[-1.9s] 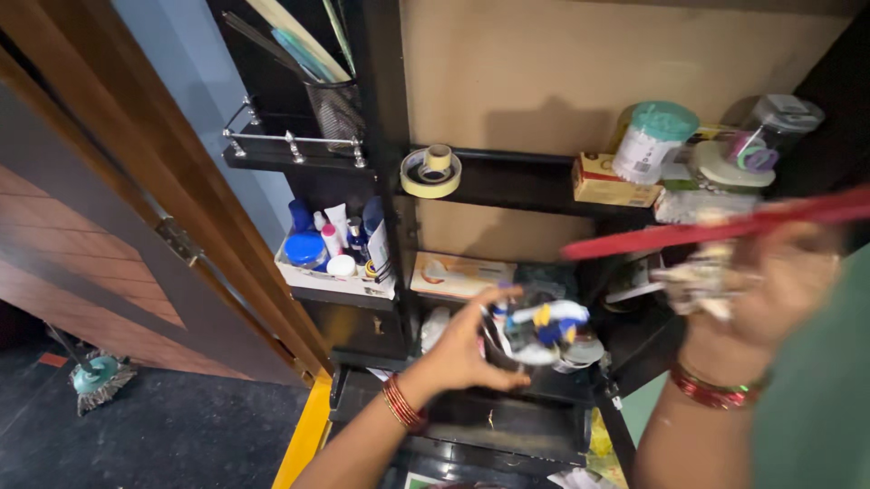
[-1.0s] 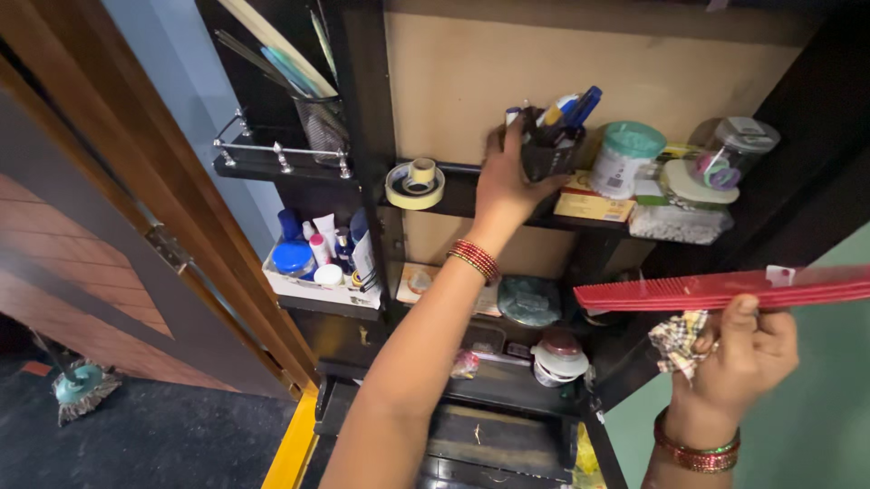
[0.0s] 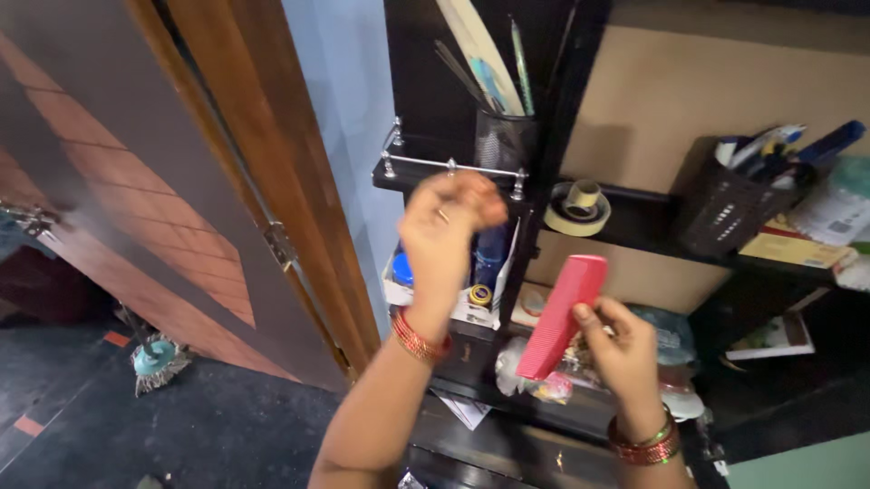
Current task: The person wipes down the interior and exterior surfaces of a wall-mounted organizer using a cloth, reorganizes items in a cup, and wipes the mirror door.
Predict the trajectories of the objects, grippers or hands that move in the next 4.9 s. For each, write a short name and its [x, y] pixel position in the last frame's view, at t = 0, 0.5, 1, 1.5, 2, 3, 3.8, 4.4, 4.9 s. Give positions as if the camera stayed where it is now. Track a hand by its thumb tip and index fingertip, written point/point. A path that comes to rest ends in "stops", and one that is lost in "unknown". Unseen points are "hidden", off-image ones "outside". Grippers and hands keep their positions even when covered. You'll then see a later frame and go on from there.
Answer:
red combs: [561, 318] [587, 311] [611, 305] [646, 309] [800, 328] [598, 332] [781, 335] [691, 325] [684, 317]
black mesh cup with combs: [503, 140] [511, 128] [510, 135] [444, 110] [532, 333] [564, 348] [582, 360] [585, 363] [593, 376]
checkered cloth: [578, 353] [592, 354] [619, 354] [643, 365] [794, 384] hidden [737, 376] [685, 365] [681, 368]
left hand: [475, 193]/[473, 179] [547, 122]/[478, 57] [541, 129]/[467, 60] [469, 109]/[389, 61] [554, 367]/[526, 306] [588, 385]/[545, 320] [605, 381]/[562, 317] [607, 393]/[565, 321] [606, 400]/[577, 320]
right hand: [578, 308]/[573, 310] [613, 309]/[607, 313] [640, 305]/[632, 305] [675, 313]/[664, 318] [813, 347]/[792, 351] [607, 347]/[604, 334] [799, 353]/[774, 351] [702, 330]/[702, 332] [709, 319]/[691, 320]

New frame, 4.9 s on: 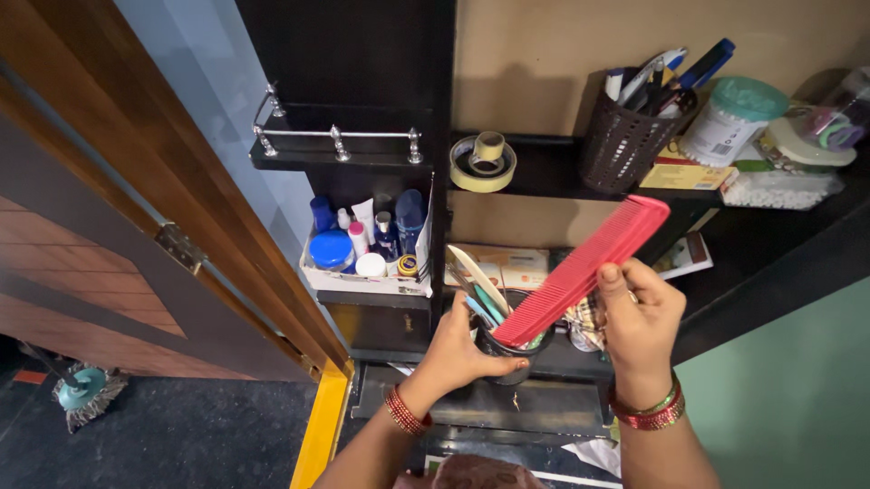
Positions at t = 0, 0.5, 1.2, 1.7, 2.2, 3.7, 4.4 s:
red combs: [580, 272] [653, 307] [590, 303] [541, 299] [574, 81] [573, 48] [573, 48]
black mesh cup with combs: [511, 340] [509, 342] [523, 351] [517, 342] [543, 182] [551, 152] [551, 152]
checkered cloth: [586, 321] [632, 322] [590, 356] [577, 348] [659, 365] [612, 296] [366, 137]
left hand: [523, 363]/[490, 285] [522, 365]/[493, 291] [539, 385]/[514, 280] [534, 369]/[501, 268] [584, 181]/[517, 120] [546, 208]/[504, 155] [284, 137]/[278, 123]
right hand: [607, 268]/[592, 271] [661, 314]/[648, 313] [603, 309]/[597, 313] [570, 320]/[572, 297] [714, 339]/[681, 332] [624, 278]/[658, 256] [342, 170]/[347, 149]

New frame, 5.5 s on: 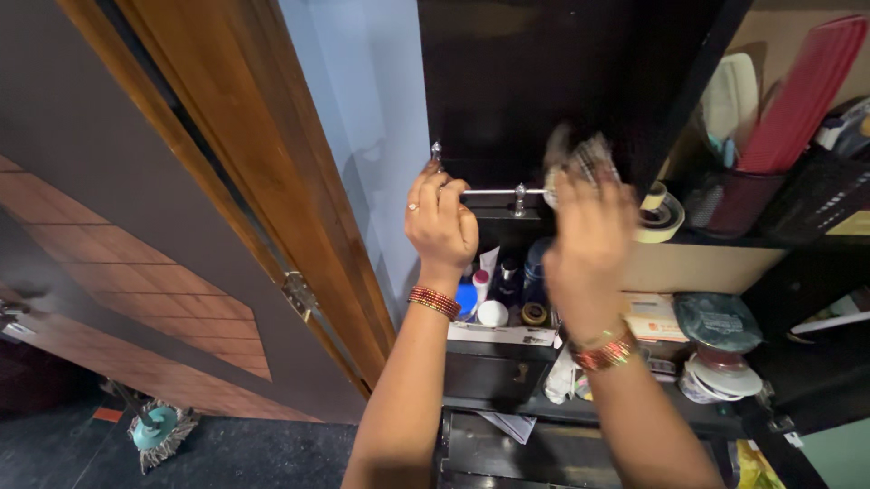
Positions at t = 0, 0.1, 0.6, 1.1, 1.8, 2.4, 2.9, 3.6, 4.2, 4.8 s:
checkered cloth: [582, 163] [551, 166] [556, 170] [558, 163] [551, 157] [569, 158] [582, 160] [580, 157] [444, 166] [489, 212]
left hand: [458, 203]/[461, 185] [458, 203]/[462, 185] [458, 202]/[461, 183] [457, 201]/[460, 181] [453, 201]/[455, 182] [465, 200]/[455, 180] [477, 203]/[452, 180] [456, 196]/[447, 179] [447, 193]/[420, 177] [446, 214]/[457, 174]
right hand: [577, 236]/[579, 172] [549, 226]/[541, 170] [530, 230]/[535, 175] [549, 230]/[540, 177] [558, 230]/[540, 181] [572, 233]/[546, 184] [544, 216]/[551, 175] [581, 226]/[558, 177] [458, 205]/[448, 155] [518, 193]/[537, 204]

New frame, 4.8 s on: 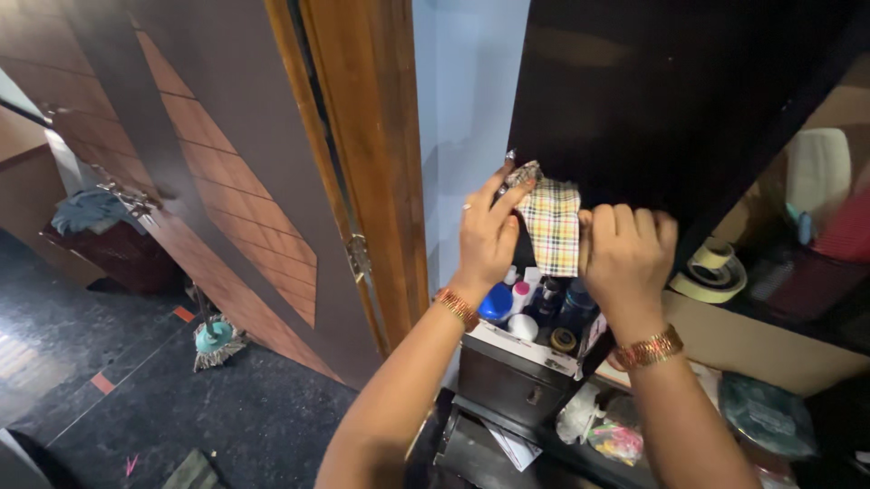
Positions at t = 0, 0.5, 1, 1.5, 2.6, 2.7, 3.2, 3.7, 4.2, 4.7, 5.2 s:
checkered cloth: [549, 221] [517, 188] [532, 177] [521, 172] [484, 168] [490, 178] [495, 196] [492, 181] [483, 145] [492, 164] [490, 163]
left hand: [510, 213]/[529, 180] [529, 208]/[538, 198] [520, 213]/[535, 194] [519, 214]/[531, 200] [478, 198]/[498, 176] [476, 206]/[497, 180] [479, 221]/[494, 186] [482, 162]/[486, 162] [468, 132]/[465, 122] [492, 157]/[495, 155] [489, 169]/[482, 162]

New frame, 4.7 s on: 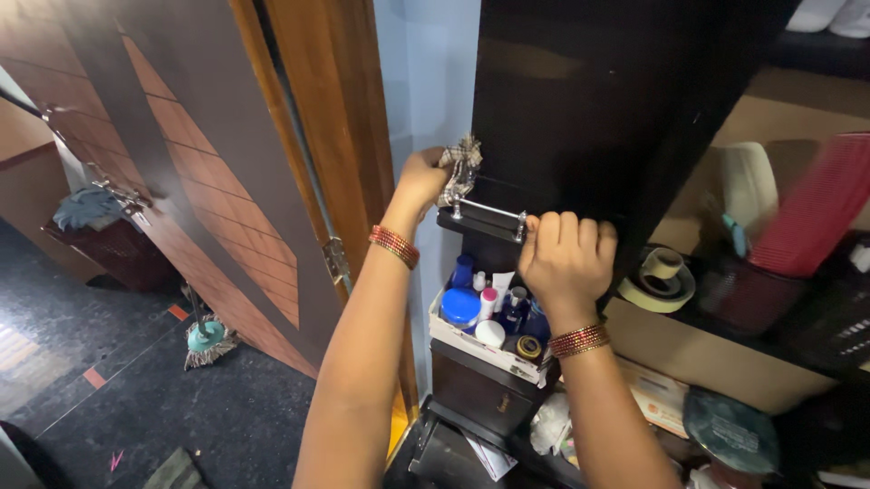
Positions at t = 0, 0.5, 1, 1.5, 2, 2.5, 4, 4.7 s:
checkered cloth: [459, 168] [457, 168] [457, 170] [458, 169] [433, 194] [443, 219] [493, 234] [455, 202]
left hand: [459, 162]/[463, 160] [456, 173]/[451, 166] [473, 176]/[464, 161] [465, 169]/[466, 169] [441, 193]/[442, 184] [440, 203]/[449, 195] [471, 242]/[488, 219] [451, 194]/[455, 181]

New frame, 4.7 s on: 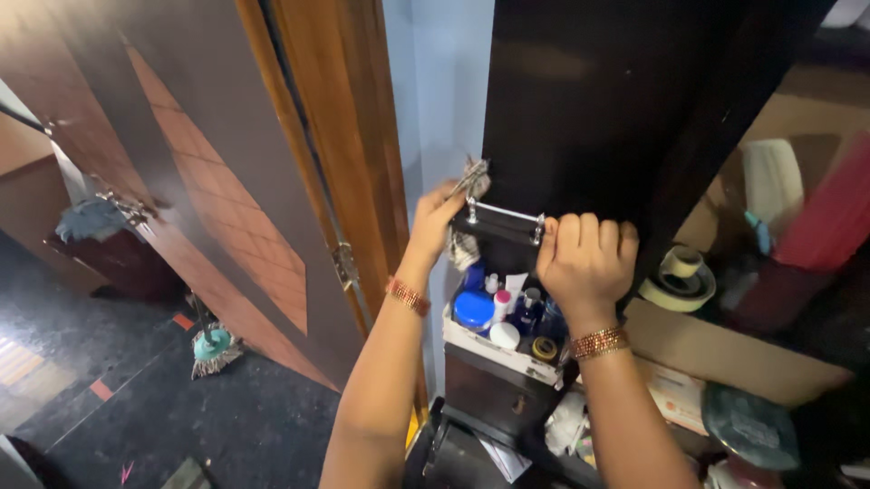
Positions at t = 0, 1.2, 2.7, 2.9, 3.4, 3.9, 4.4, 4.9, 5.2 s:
checkered cloth: [468, 204] [504, 227] [541, 264] [629, 154] [554, 222] [562, 224] [577, 212] [574, 221] [567, 224]
left hand: [464, 196]/[466, 183] [510, 244]/[507, 225] [515, 254]/[516, 252] [495, 164]/[505, 151] [534, 173]/[522, 191] [539, 185]/[525, 196] [537, 183]/[520, 201] stops
right hand: [552, 216]/[568, 232] [554, 218]/[569, 235] [539, 274]/[541, 217] [644, 178]/[642, 141] [546, 210]/[560, 198] [578, 207]/[567, 178] [545, 245]/[557, 225] [579, 254]/[571, 239] [562, 249]/[566, 225]

